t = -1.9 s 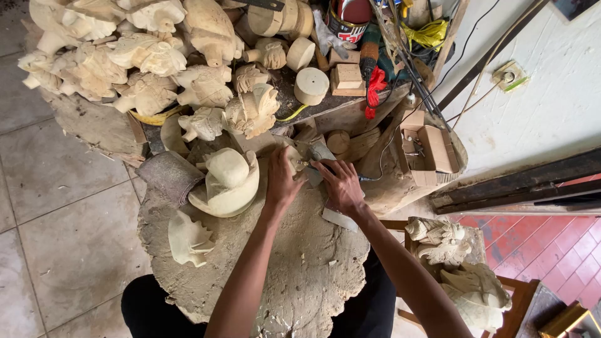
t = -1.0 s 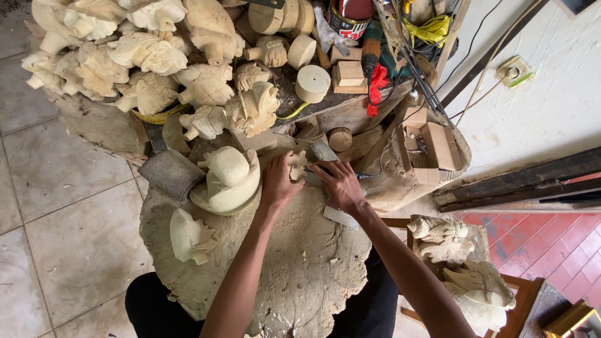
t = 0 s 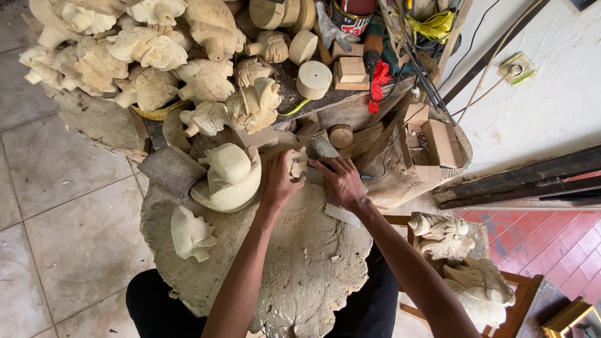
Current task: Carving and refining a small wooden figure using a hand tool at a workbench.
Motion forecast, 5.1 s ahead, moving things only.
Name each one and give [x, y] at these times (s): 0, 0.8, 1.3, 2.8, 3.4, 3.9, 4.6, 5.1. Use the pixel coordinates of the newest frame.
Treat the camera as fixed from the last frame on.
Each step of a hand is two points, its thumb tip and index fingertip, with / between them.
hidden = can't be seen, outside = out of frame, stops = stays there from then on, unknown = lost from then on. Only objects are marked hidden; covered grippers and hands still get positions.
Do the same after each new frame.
left hand: [303, 181]/[293, 154] [304, 181]/[292, 153] [303, 181]/[292, 153] [304, 173]/[286, 140] [300, 178]/[292, 147] stops

